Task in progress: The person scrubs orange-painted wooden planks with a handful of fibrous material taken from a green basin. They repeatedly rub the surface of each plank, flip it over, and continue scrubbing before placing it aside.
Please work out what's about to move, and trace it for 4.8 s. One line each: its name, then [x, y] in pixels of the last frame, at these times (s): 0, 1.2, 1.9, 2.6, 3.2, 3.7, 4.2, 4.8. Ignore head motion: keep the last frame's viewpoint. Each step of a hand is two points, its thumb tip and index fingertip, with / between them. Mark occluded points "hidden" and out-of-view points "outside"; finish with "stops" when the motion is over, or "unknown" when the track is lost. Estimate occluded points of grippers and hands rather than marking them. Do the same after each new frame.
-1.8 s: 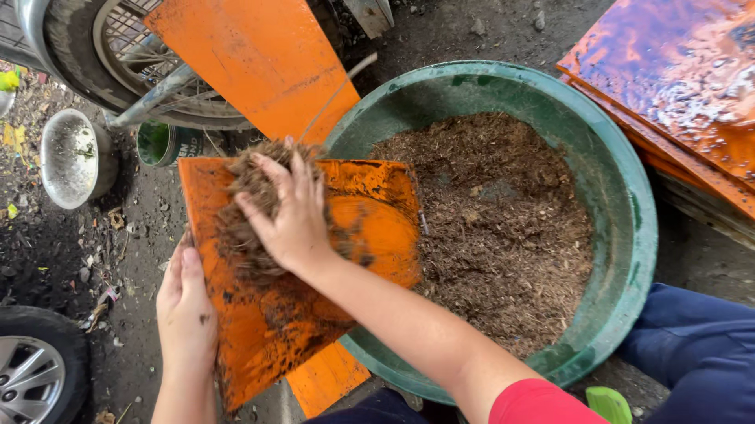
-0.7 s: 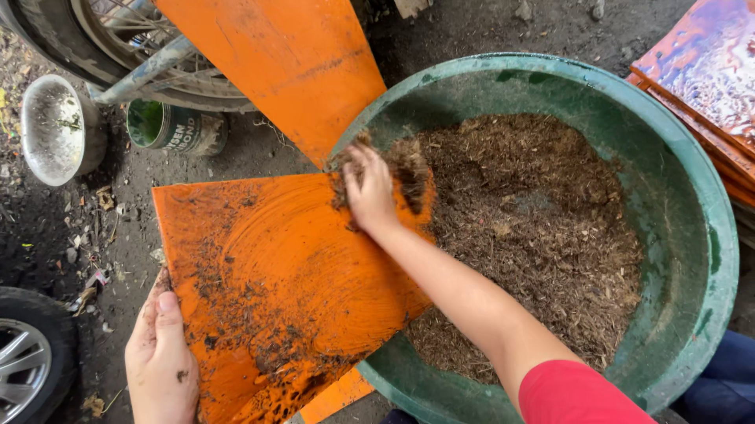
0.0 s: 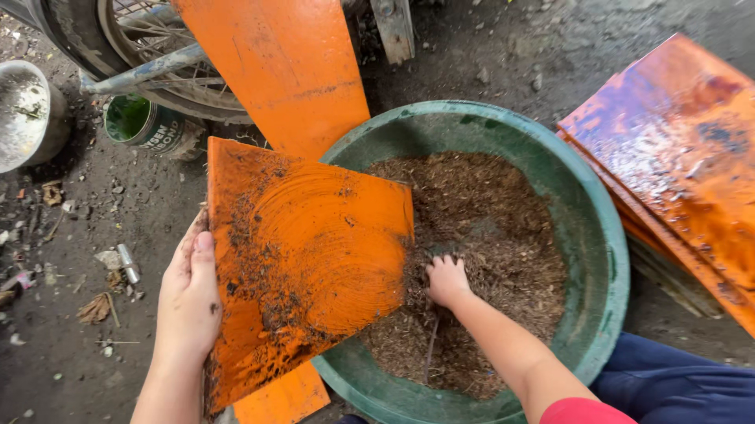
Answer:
orange wooden plank: [304, 259] [322, 248] [332, 235] [348, 237] [337, 246] [365, 259] [371, 251] [387, 283]
handful of brown fibrous material: [439, 261] [407, 328] [406, 285] [311, 222] [378, 170] [322, 83] [331, 65] [356, 153]
left hand: [205, 236]/[214, 217] [238, 209]/[241, 186] [260, 184]/[260, 166] [269, 197]/[280, 179] [274, 202]/[280, 184] [310, 181]/[306, 168] [363, 336]/[338, 301] [380, 320]/[362, 249]
right hand: [427, 293]/[431, 268] [416, 367]/[386, 352] [405, 308]/[404, 271] [299, 255]/[306, 202] [366, 182]/[371, 161] [299, 111]/[338, 72] [320, 96]/[330, 56] [345, 199]/[360, 141]

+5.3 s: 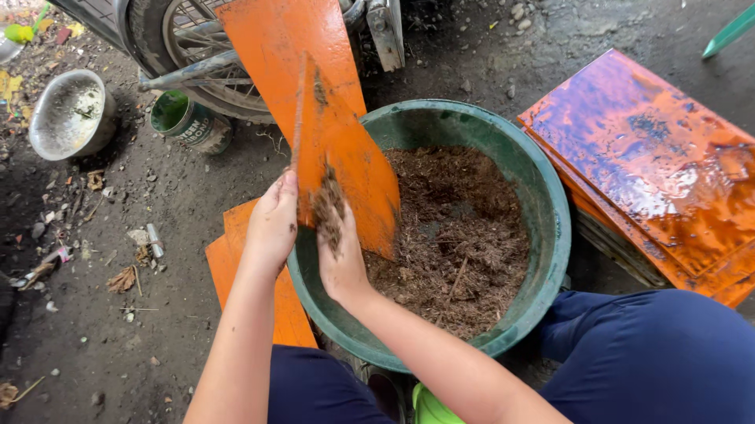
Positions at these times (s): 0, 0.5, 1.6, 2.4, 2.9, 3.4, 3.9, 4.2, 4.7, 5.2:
orange wooden plank: [342, 165] [313, 178] [298, 180] [299, 173] [294, 184] [286, 197] [292, 186] [296, 184] stops
handful of brown fibrous material: [329, 206] [368, 227] [424, 259] [392, 290] [409, 261] [385, 224] [391, 259] [317, 243] [398, 217] [276, 173]
left hand: [289, 174]/[303, 175] [245, 196]/[241, 192] [207, 202]/[213, 203] [226, 192]/[221, 187] [207, 202]/[203, 197] [193, 223]/[196, 224] [204, 208]/[202, 205] [209, 205]/[210, 201] stops
right hand: [319, 231]/[334, 202] [353, 232]/[367, 216] [415, 276]/[419, 260] [395, 325]/[371, 302] [402, 276]/[404, 259] [383, 220]/[388, 208] [387, 261]/[393, 244] [309, 256]/[308, 226] [393, 217]/[399, 202] [262, 183]/[268, 149]

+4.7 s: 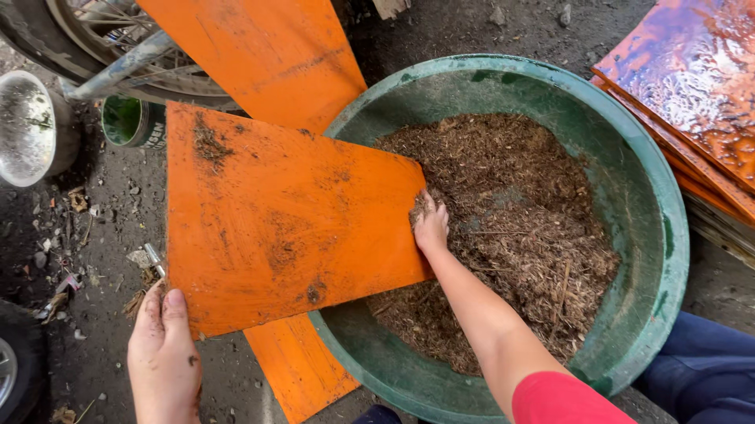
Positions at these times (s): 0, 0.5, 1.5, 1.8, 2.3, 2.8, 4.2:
orange wooden plank: [289, 221] [295, 217] [296, 223] [305, 218] [310, 219] [316, 231] [355, 205]
handful of brown fibrous material: [425, 206] [260, 213] [368, 136] [433, 174] [466, 271] [442, 287] hidden
left hand: [172, 291]/[175, 279] [177, 293]/[174, 275] [188, 298]/[180, 279] [202, 299]/[193, 277] [226, 269]/[218, 248] [240, 271]/[234, 249] [310, 221]/[314, 226]
right hand: [420, 208]/[424, 187] [245, 230]/[241, 183] [359, 135]/[360, 117] [420, 182]/[419, 161] [446, 305]/[450, 262] [429, 300]/[427, 264] [489, 279]/[496, 253]

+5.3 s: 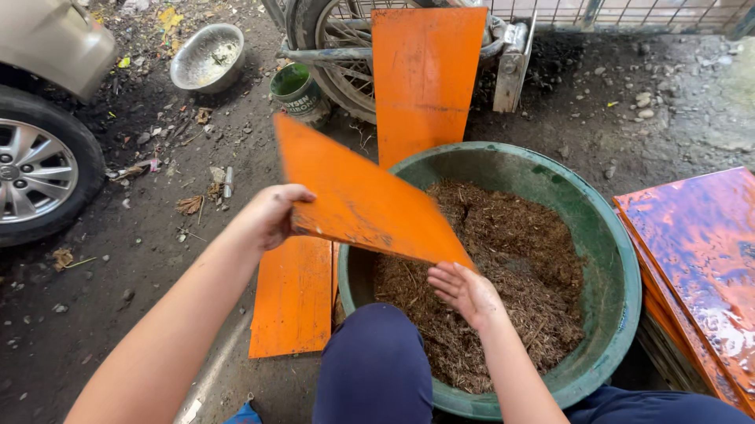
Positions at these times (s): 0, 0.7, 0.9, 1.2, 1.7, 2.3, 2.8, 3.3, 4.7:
orange wooden plank: [360, 203] [303, 209] [307, 193] [353, 181] [401, 213] [427, 214] [399, 218] [248, 211] [313, 243]
left hand: [309, 193]/[315, 195] [210, 212]/[224, 213] [232, 199]/[247, 202] [302, 187]/[311, 191] [372, 162]/[357, 157] [407, 192]/[409, 201] [360, 212]/[364, 217] [201, 238]/[211, 240] [344, 198]/[337, 175]
right hand: [456, 258]/[439, 259] [464, 257]/[441, 270] [417, 238]/[411, 232] [432, 257]/[420, 262] [413, 265]/[441, 239] [452, 266]/[438, 271] [439, 269]/[428, 265] [465, 267]/[462, 265] [578, 304]/[582, 288]

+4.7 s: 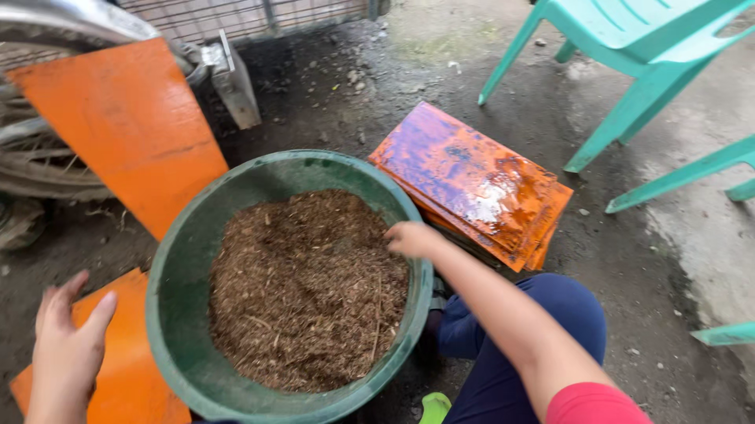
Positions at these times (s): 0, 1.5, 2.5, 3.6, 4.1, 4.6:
orange plank with oily stains: [462, 177] [467, 171] [456, 169] [388, 198] [313, 262] [293, 292]
left hand: [110, 299]/[83, 279] [251, 267]/[223, 239] [240, 276]/[213, 248] [232, 291]/[203, 261] [186, 321]/[152, 294] [153, 320]/[127, 311]
right hand: [389, 249]/[385, 235] [491, 227]/[494, 231] [468, 214]/[459, 227] [342, 247]/[342, 250] [249, 334]/[245, 346] [259, 303]/[256, 294]

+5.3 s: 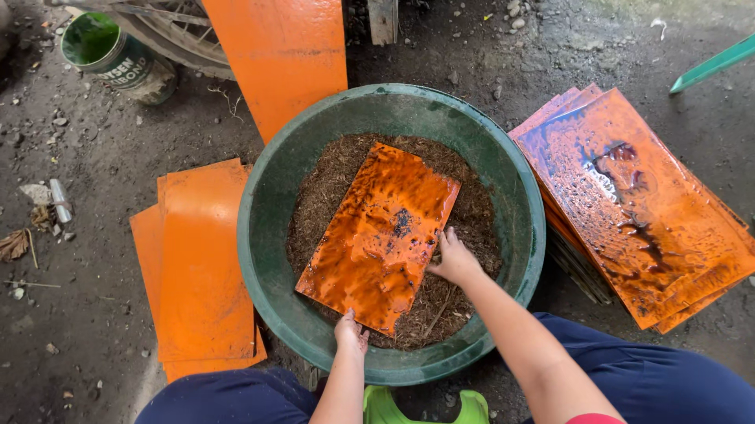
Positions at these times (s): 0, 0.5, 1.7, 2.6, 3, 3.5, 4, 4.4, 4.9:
orange plank with oily stains: [380, 236] [370, 228] [344, 194] [336, 198] [342, 184] [340, 186] [337, 195] [328, 198] [336, 194]
handful of brown fibrous material: hidden hidden [419, 232] [406, 216] [363, 217] [376, 163] [333, 189] [338, 138] [394, 186]
left hand: [349, 289]/[358, 290] [339, 273]/[325, 270] [291, 170]/[289, 179] [275, 177]/[268, 170] [286, 168]/[282, 160] [288, 172]/[277, 162] [271, 176]/[262, 167] [262, 181]/[252, 173] [266, 178]/[256, 168]
right hand: [426, 271]/[444, 229] [429, 307]/[434, 258] [409, 248]/[415, 222] [397, 216]/[405, 209] [348, 218]/[359, 196] [370, 158]/[378, 151] [323, 188]/[337, 177] [337, 141]/[329, 120] [392, 187]/[395, 172]

